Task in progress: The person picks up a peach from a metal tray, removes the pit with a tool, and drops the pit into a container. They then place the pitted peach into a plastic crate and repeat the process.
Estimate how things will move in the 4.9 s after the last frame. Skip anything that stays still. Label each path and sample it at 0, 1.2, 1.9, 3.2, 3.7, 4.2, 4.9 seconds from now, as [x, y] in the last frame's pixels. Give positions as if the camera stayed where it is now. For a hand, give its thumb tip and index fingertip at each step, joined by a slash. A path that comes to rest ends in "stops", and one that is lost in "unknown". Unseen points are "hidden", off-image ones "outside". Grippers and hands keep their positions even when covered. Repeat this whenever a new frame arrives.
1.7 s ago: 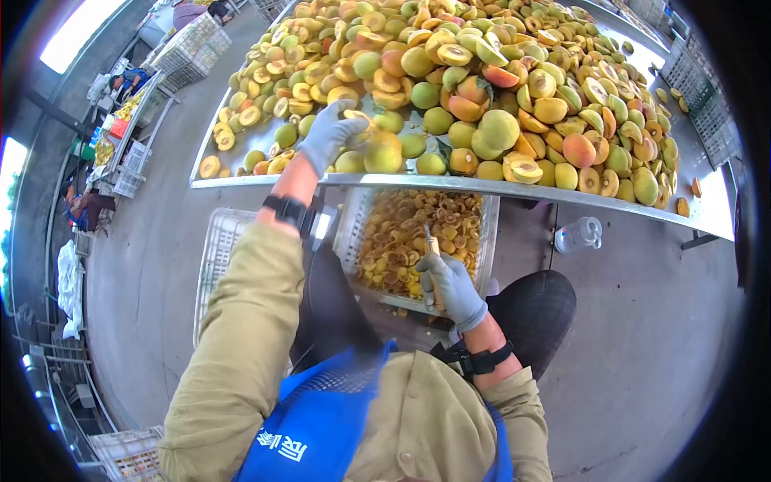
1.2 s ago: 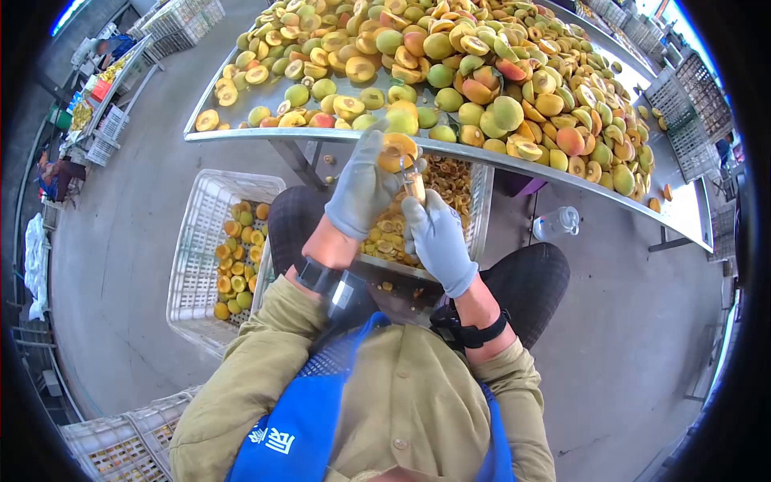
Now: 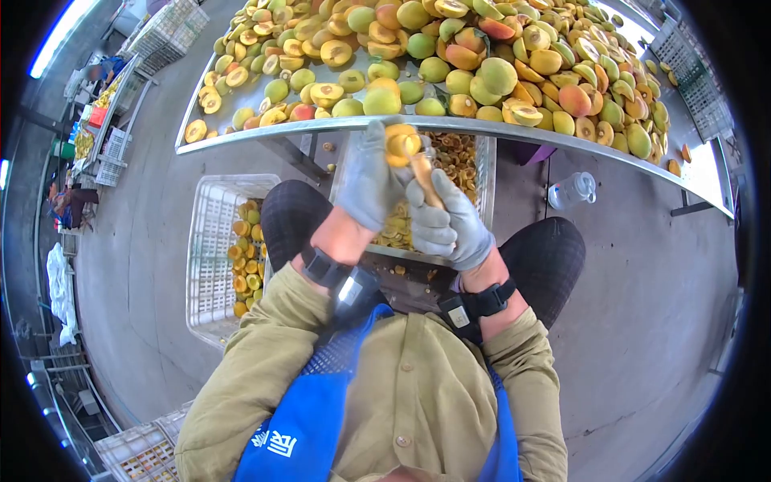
wooden-handled pitting tool: [423, 172] [437, 193] [430, 186] [395, 166] [410, 175] [397, 163] [382, 171]
yellow peach half: [336, 52] [337, 50] [373, 132] [388, 144] [386, 150] stops
left hand: [375, 122]/[401, 123] [338, 48]/[320, 40] [371, 129]/[377, 110] [362, 131]/[377, 127] [373, 138]/[390, 131] [352, 131]/[372, 122] [364, 130]/[384, 130]
right hand: [442, 170]/[422, 196] [434, 198]/[423, 214] [426, 195]/[416, 204] [383, 179]/[396, 185] [397, 190]/[407, 203] [384, 176]/[395, 180] [384, 180]/[378, 205]

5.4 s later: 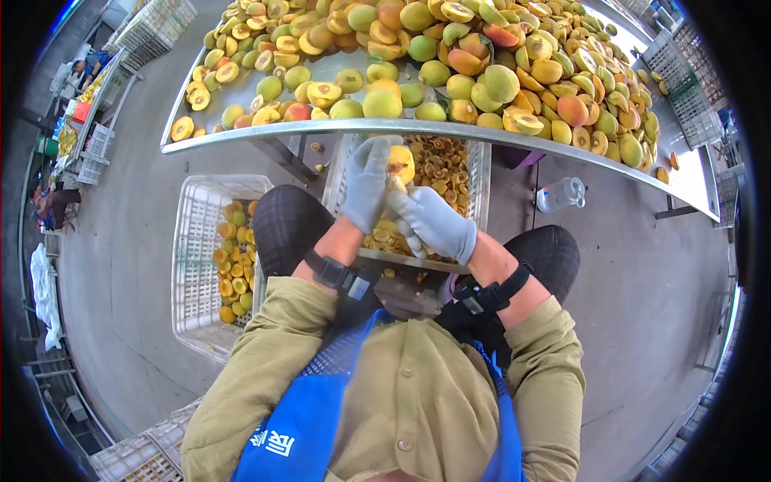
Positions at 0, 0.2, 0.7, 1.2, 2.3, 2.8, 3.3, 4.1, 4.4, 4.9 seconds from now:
wooden-handled pitting tool: [398, 186] [405, 189] [432, 199] [433, 214] [406, 170] [440, 127] [402, 162] [392, 184] [400, 195] [413, 200]
yellow peach half: [400, 164] [406, 169] [369, 153] hidden hidden hidden hidden hidden hidden hidden
yellow peach half: [384, 49] [384, 49] [384, 49] [384, 49] [370, 127] [400, 158] [386, 142] [397, 154] [407, 166] [419, 170]
left hand: [384, 143]/[399, 147] [394, 143]/[411, 152] [338, 127]/[363, 122] [284, 120]/[278, 104] [356, 117]/[377, 108] [399, 154]/[392, 122] [359, 122]/[380, 114] [379, 127]/[401, 134] [392, 137]/[414, 144] [398, 134]/[420, 144]
right hand: [389, 194]/[396, 226] [407, 187]/[403, 222] [442, 192]/[422, 220] [430, 223]/[429, 238] [398, 189]/[407, 194] [430, 141]/[430, 151] [394, 176]/[403, 182] [403, 178]/[393, 212] [416, 190]/[399, 220] [426, 198]/[406, 229]

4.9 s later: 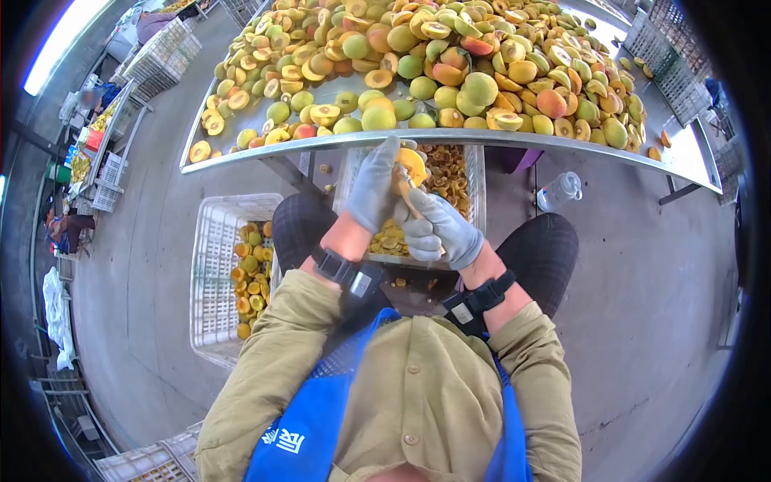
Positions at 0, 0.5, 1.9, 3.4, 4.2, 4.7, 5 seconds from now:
wooden-handled pitting tool: [406, 190] [426, 216] [427, 231] [399, 173] [439, 200] [455, 186] [460, 188]
yellow peach half: [410, 166] [428, 186] hidden hidden hidden hidden hidden
orange-yellow peach half: [378, 78] [378, 78] [379, 72] [396, 145] hidden hidden hidden
left hand: [388, 137]/[409, 145] [416, 155]/[434, 163] [384, 79]/[382, 67] [372, 129]/[387, 125] [272, 149]/[264, 136] [430, 101]/[421, 76] [425, 95]/[411, 66]
right hand: [417, 188]/[402, 216] [435, 215]/[422, 242] [425, 241]/[434, 241] [406, 165]/[394, 193] [441, 195]/[430, 219] [455, 185]/[444, 208] [462, 188]/[447, 212]

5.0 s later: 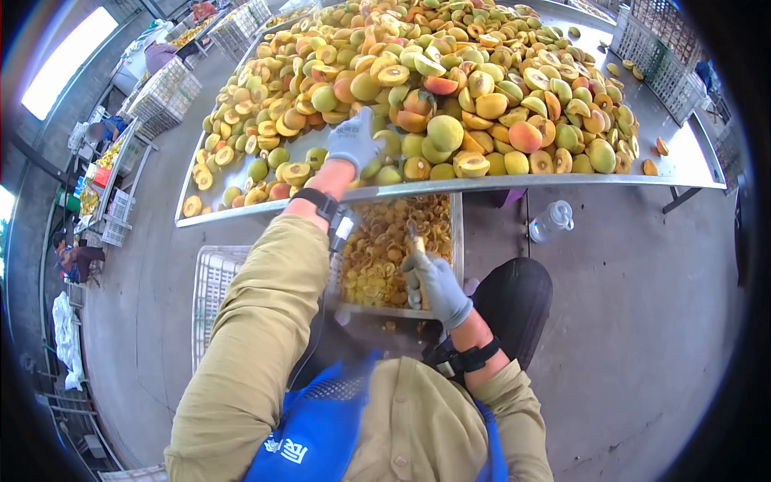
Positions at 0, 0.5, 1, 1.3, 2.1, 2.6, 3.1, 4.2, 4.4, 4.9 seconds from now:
wooden-handled pitting tool: [418, 247] [422, 248] [422, 238] [375, 247] [358, 259] [352, 255] [351, 258] [402, 269] stops
green-skinned peach half: [376, 120] [379, 126] [361, 163] [356, 219] [354, 236] [349, 228] [354, 233] [277, 243] hidden hidden
left hand: [387, 147]/[372, 117] [394, 148]/[389, 131] [340, 154]/[362, 152] [316, 204]/[353, 201] [334, 218]/[356, 222] [317, 212]/[343, 211] [329, 210]/[357, 217] [270, 245]/[263, 227] [227, 273]/[216, 254] [399, 73]/[379, 59]
right hand: [418, 248]/[406, 271] [419, 242]/[406, 255] [418, 246]/[409, 258] [370, 260]/[381, 271] [351, 267]/[356, 284] [342, 265]/[346, 277] [356, 260]/[351, 290] [392, 285]/[403, 280] [404, 302]/[413, 299] [396, 276]/[407, 278]

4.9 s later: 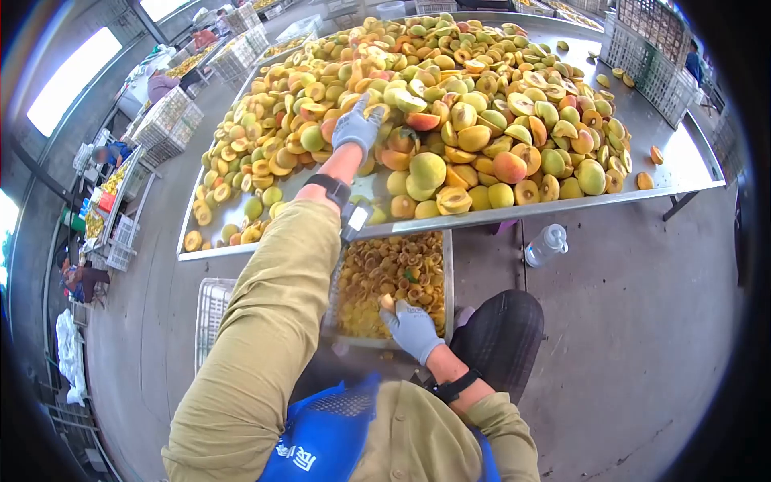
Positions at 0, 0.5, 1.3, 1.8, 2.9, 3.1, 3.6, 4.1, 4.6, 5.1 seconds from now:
wooden-handled pitting tool: [388, 304] [399, 287] [344, 283] [341, 289] [366, 303] [390, 316] [389, 303] [396, 296] [339, 294] [336, 291]
yellow peach half: [376, 113] [349, 189] [323, 271] [329, 271] [329, 268] [255, 288] hidden hidden hidden hidden
yellow peach half: hidden hidden [358, 180] [358, 180] [358, 180] [358, 180] [358, 180] [354, 177] [318, 272] [315, 277]
left hand: [381, 112]/[362, 98] [348, 191]/[351, 171] [298, 258]/[323, 247] [304, 252]/[331, 240] [311, 250]/[335, 250] [244, 276]/[254, 267] [348, 185]/[342, 167] [353, 177]/[344, 158] [283, 259]/[312, 247] [286, 266]/[307, 258]
right hand: [384, 312]/[395, 313] [390, 299]/[393, 303] [337, 300]/[352, 296] [342, 294]/[339, 317] [382, 295]/[360, 322] [388, 306]/[376, 325] [384, 305]/[382, 316] [394, 301]/[386, 311] [331, 309]/[345, 311] [327, 304]/[336, 307]

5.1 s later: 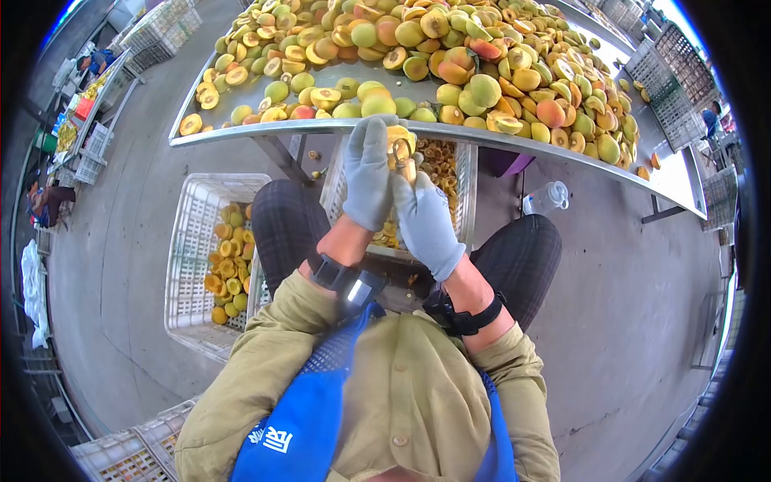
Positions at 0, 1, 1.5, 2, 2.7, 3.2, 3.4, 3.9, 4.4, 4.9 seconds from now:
wooden-handled pitting tool: [406, 170] [396, 166] [399, 170] [400, 173] [390, 171] [381, 170] [378, 170] [378, 172] [388, 180] [394, 190]
yellow peach half: [400, 145] [388, 146] [392, 151] [387, 153] [380, 153] [375, 149] [374, 152] [372, 155] [383, 165] [391, 167]
left hand: [374, 124]/[392, 123] [369, 131]/[379, 127] [376, 126]/[386, 131] [372, 138]/[382, 139] [356, 134]/[376, 137] [351, 130]/[371, 134] [350, 132]/[368, 135] [351, 134]/[369, 137] [376, 141]/[389, 153] [384, 140]/[401, 155]
right hand: [396, 182]/[398, 190] [388, 189]/[388, 189] [392, 173]/[391, 192] [396, 159]/[390, 189] [382, 182]/[393, 184] [373, 182]/[384, 185] [368, 176]/[371, 198] [369, 180]/[377, 194] [380, 183]/[387, 213] [396, 178]/[385, 207]

